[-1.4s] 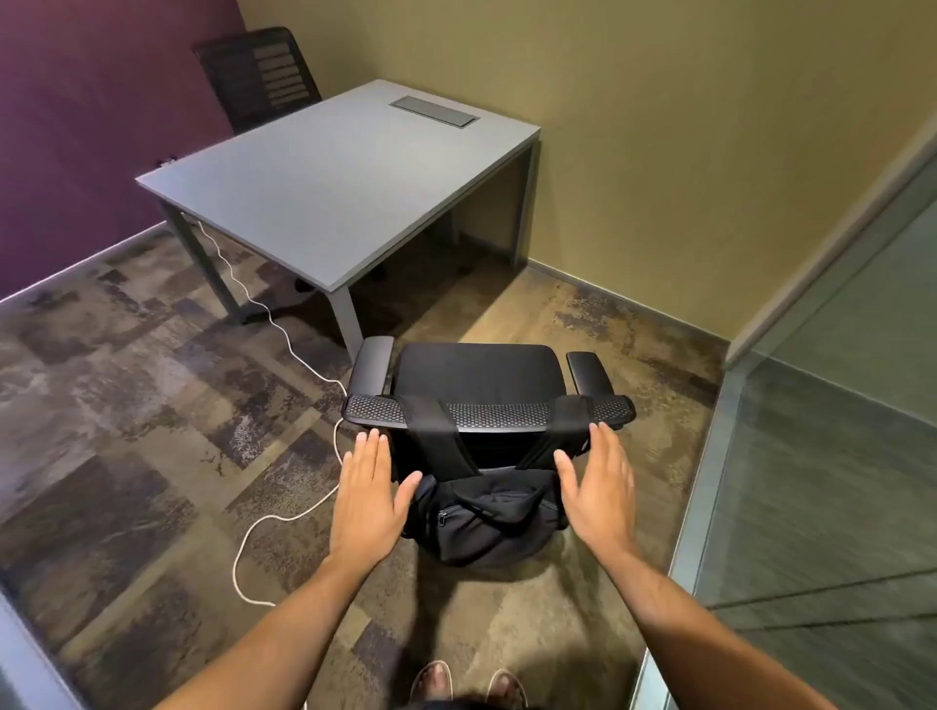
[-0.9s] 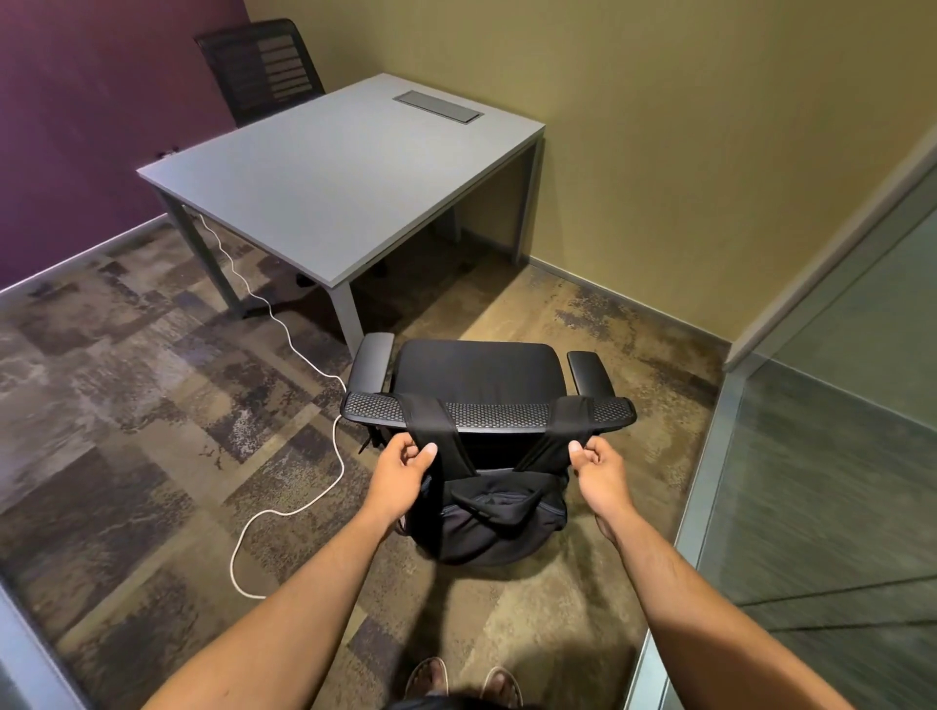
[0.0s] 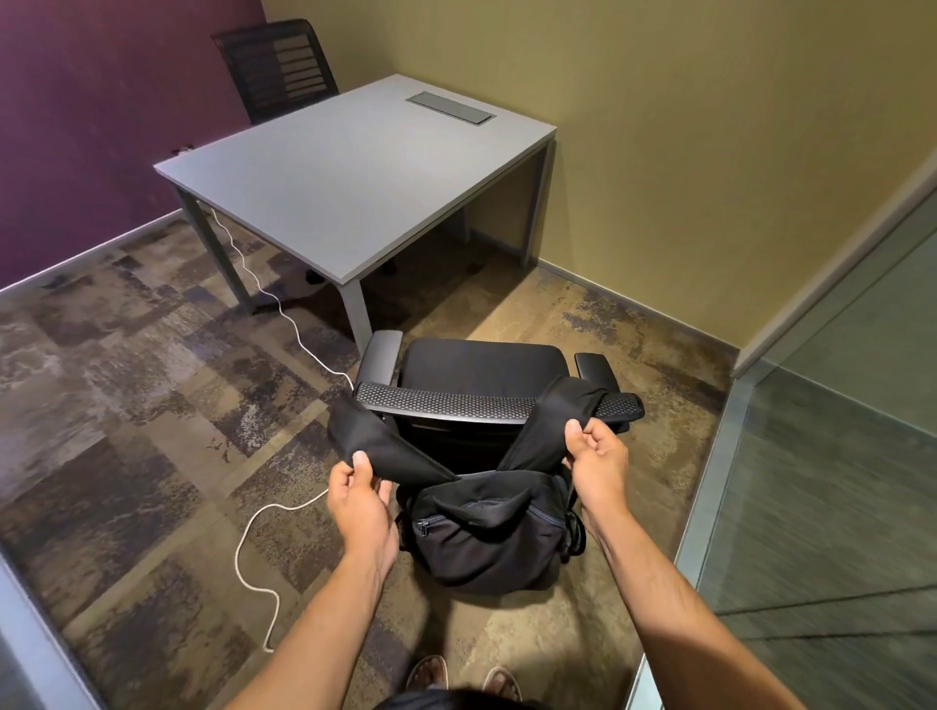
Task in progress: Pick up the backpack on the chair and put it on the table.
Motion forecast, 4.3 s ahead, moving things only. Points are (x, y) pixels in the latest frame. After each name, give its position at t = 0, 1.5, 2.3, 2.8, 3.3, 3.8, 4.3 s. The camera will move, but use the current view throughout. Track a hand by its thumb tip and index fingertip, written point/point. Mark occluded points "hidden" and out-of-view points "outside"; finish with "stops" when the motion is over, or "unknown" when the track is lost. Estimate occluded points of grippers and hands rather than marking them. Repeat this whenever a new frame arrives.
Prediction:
black backpack: (486, 527) (651, 609) (653, 574) (771, 524) (910, 421) (865, 313) (831, 204)
left hand: (362, 456)/(365, 470) (579, 510)/(557, 532) (617, 426)/(575, 447) (725, 355)/(668, 377) (838, 279)/(795, 306) (806, 222)/(781, 244) (781, 148)/(774, 164)
right hand: (570, 423)/(584, 446) (878, 498)/(888, 536) (814, 542)/(811, 530) outside outside outside (919, 174)/(902, 183)

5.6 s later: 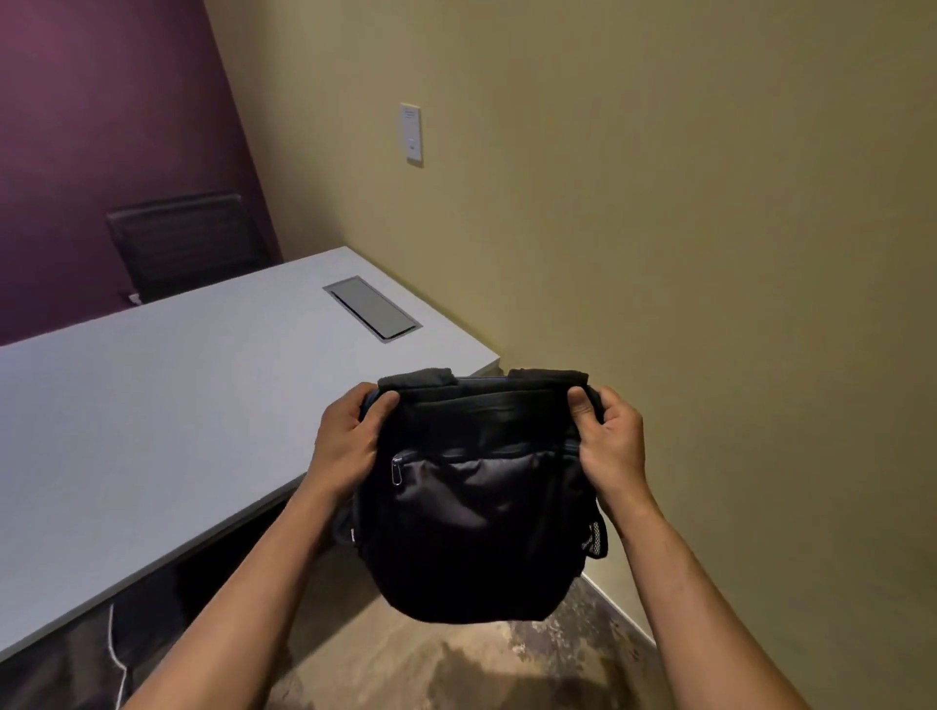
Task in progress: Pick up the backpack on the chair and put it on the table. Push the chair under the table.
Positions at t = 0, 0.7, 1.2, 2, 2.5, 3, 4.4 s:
black backpack: (476, 495) (434, 281) (415, 253) (429, 245) (438, 253) (437, 256) (449, 253)
left hand: (392, 389)/(392, 412) (368, 204)/(368, 225) (373, 188)/(377, 196) (415, 174)/(413, 183) (434, 187)/(435, 191) (439, 189)/(438, 195) (303, 328)/(275, 328)
right hand: (572, 382)/(563, 401) (489, 202)/(495, 233) (468, 192)/(466, 212) (485, 191)/(481, 208) (487, 202)/(485, 219) (487, 209)/(488, 209) (335, 310)/(339, 293)

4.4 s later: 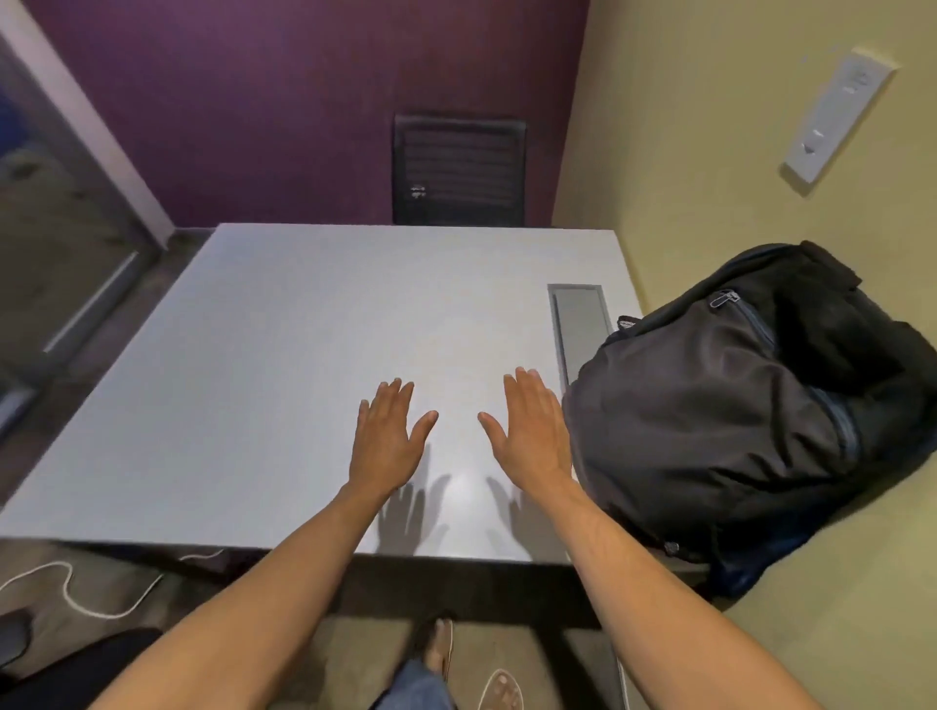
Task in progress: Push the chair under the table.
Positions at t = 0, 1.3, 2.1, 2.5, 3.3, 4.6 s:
black mesh office chair with armrests: (66, 670) (66, 670) (66, 670) (66, 670) outside outside
right hand: (484, 408)/(511, 373) outside unknown

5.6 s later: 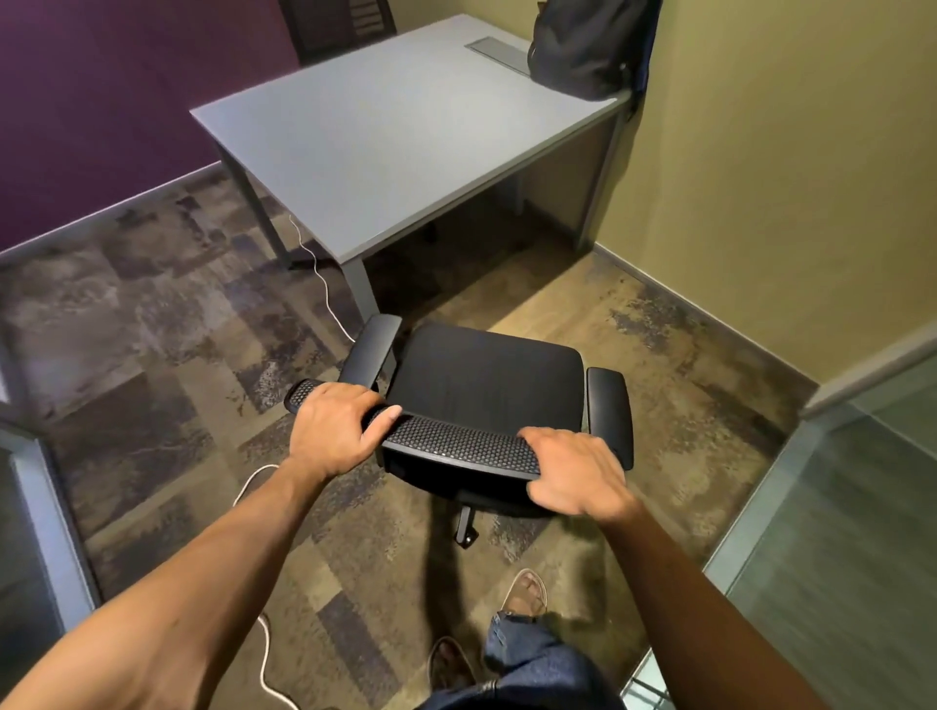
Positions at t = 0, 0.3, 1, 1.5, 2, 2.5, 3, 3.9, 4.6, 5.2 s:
black mesh office chair with armrests: (476, 417) (486, 390) (526, 331) (543, 289) (553, 238) (568, 205) (586, 177) (586, 147) (584, 125) (574, 120)
left hand: (394, 405)/(380, 410) (408, 368)/(393, 381) (489, 302)/(467, 323) (512, 254)/(497, 281) (551, 200)/(535, 228) (568, 167)/(556, 193) (595, 140)/(580, 167) (587, 118)/(580, 142) (559, 100)/(552, 123) (545, 102)/(535, 125)
right hand: (534, 482)/(519, 446) (547, 441)/(537, 414) (616, 340)/(597, 323) (629, 281)/(612, 266) (645, 216)/(628, 205) (649, 170)/(631, 164) (653, 136)/(637, 132) (635, 111)/(618, 105) (612, 97)/(595, 91) (607, 101)/(586, 91)

